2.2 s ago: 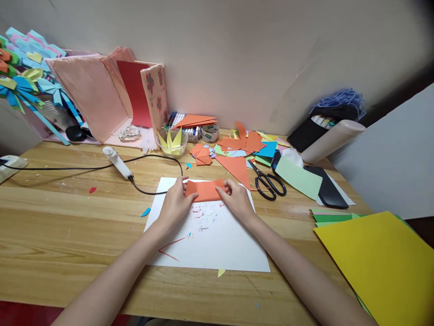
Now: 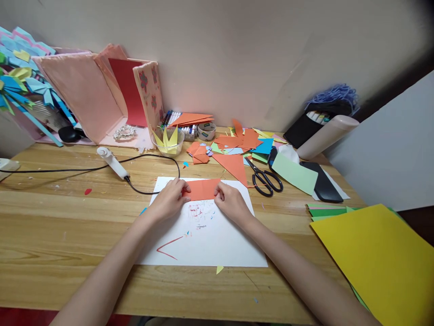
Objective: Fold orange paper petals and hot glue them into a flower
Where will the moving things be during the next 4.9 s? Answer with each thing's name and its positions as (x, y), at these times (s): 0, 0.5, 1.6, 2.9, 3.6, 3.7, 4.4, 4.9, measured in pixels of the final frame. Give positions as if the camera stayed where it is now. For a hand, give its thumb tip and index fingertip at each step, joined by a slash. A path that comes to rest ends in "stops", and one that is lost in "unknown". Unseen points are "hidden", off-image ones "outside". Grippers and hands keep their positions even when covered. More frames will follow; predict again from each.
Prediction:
orange paper sheet: (203, 189) (203, 190) (213, 191) (223, 184) (215, 193) (220, 188) (213, 192) (215, 202)
left hand: (188, 197)/(188, 193) (187, 197)/(189, 194) (208, 202)/(211, 200) (188, 182)/(187, 185) (195, 189)/(195, 192) (193, 185)/(193, 189) (209, 207)/(205, 175) (198, 196)/(208, 194)
right hand: (222, 196)/(216, 197) (212, 209)/(202, 202) (216, 199)/(214, 201) (237, 183)/(234, 187) (231, 187)/(229, 190) (235, 184)/(234, 189) (228, 188)/(224, 191) (231, 186)/(235, 199)

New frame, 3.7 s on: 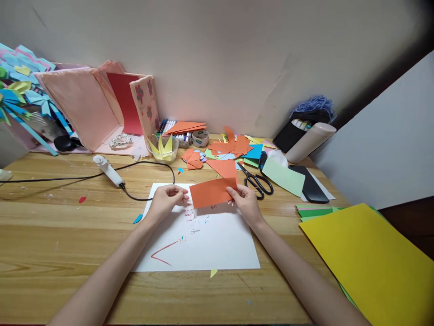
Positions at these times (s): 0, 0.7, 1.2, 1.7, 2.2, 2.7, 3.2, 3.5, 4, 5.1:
orange paper sheet: (213, 193) (207, 197) (208, 206) (202, 197) (203, 196) (201, 191) stops
left hand: (187, 191)/(187, 194) (203, 211)/(198, 180) (192, 201)/(202, 199) (190, 196)/(191, 181) (203, 218)/(203, 205) (199, 209)/(198, 210) (193, 199)/(183, 210) (192, 202)/(185, 211) (190, 201)/(184, 208) (189, 201)/(195, 202)
right hand: (227, 188)/(226, 193) (221, 192)/(217, 196) (223, 190)/(228, 202) (216, 196)/(226, 208) (215, 223)/(212, 199) (216, 204)/(212, 204) (212, 196)/(220, 199) (212, 196)/(221, 199) (212, 194)/(220, 198) (206, 215)/(194, 209)

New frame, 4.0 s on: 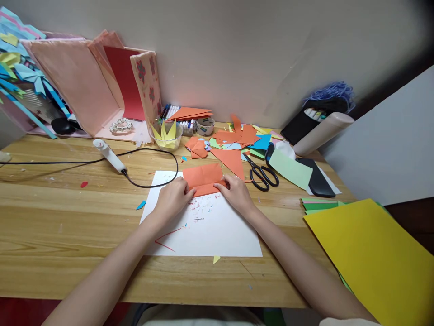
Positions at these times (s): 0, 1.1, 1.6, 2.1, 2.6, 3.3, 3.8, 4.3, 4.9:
orange paper sheet: (203, 179) (205, 178) (204, 178) (203, 179) (203, 178) (202, 178) (203, 178) (214, 183) (214, 197)
left hand: (194, 189)/(187, 196) (193, 190)/(198, 190) (199, 190)/(198, 189) (195, 193)/(196, 186) (204, 195)/(204, 186) (207, 193)/(203, 192) (207, 194)/(202, 190) (201, 188)/(205, 185) (205, 191)/(208, 191)
right hand: (216, 183)/(224, 188) (210, 203)/(198, 198) (228, 193)/(220, 187) (222, 196)/(215, 187) (220, 190)/(213, 183) (218, 192)/(211, 186) (217, 190)/(211, 189) (225, 183)/(221, 183) (221, 178)/(224, 186)

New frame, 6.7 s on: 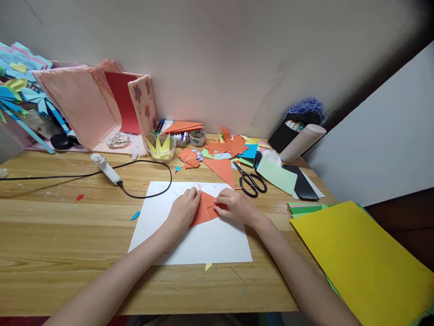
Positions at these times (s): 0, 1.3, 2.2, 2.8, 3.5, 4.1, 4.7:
orange paper sheet: (205, 208) (198, 203) (203, 204) (201, 205) (201, 205) (201, 205) (199, 200)
left hand: (193, 201)/(200, 194) (193, 195)/(186, 189) (193, 201)/(205, 191) (197, 222)/(199, 200) (198, 227)/(202, 205) (198, 201)/(195, 194) (190, 210)/(197, 212)
right hand: (218, 206)/(216, 207) (209, 199)/(202, 199) (210, 199)/(203, 199) (206, 201)/(197, 195) (204, 208)/(196, 197) (205, 201)/(200, 188) (208, 207)/(202, 211)

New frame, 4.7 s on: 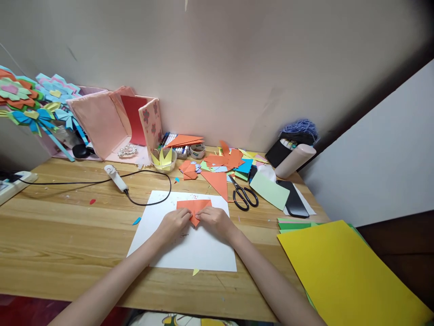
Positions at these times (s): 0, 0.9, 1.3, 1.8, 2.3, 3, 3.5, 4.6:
left hand: (185, 219)/(191, 221) (188, 216)/(195, 216) (189, 207)/(189, 212) (190, 206)/(183, 215) (188, 205)/(181, 213) (184, 209)/(180, 207) (181, 212)/(194, 202) (195, 208)/(194, 210)
right hand: (201, 218)/(196, 221) (199, 217)/(194, 216) (200, 209)/(200, 213) (200, 207)/(203, 212) (200, 206)/(204, 212) (201, 216)/(187, 211) (205, 218)/(194, 212) (203, 202)/(200, 207)

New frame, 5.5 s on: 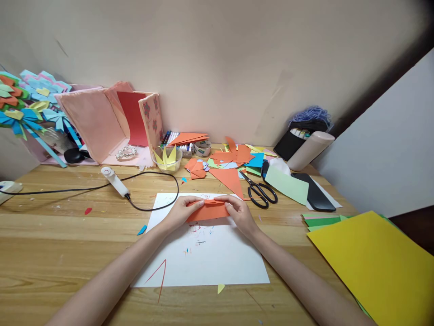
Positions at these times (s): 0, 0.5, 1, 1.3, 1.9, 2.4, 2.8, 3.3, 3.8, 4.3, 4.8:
orange paper sheet: (208, 210) (209, 217) (213, 220) (213, 221) (211, 221) (211, 221) (214, 224) (212, 215) (212, 220) (213, 223) (213, 225)
left hand: (205, 202)/(209, 205) (209, 209)/(212, 208) (212, 210)/(212, 213) (212, 211)/(211, 214) (214, 214)/(212, 216) (212, 212)/(211, 217) (213, 214)/(214, 218) (204, 209)/(214, 204) (208, 208)/(207, 212) (210, 208)/(208, 214) (212, 211)/(210, 216)
right hand: (224, 203)/(215, 199) (217, 209)/(214, 208) (217, 209)/(216, 215) (217, 209)/(216, 215) (216, 210)/(216, 215) (215, 213)/(216, 214) (216, 209)/(216, 214) (222, 202)/(222, 207) (214, 212)/(214, 212) (214, 212)/(214, 215) (214, 214)/(215, 216)

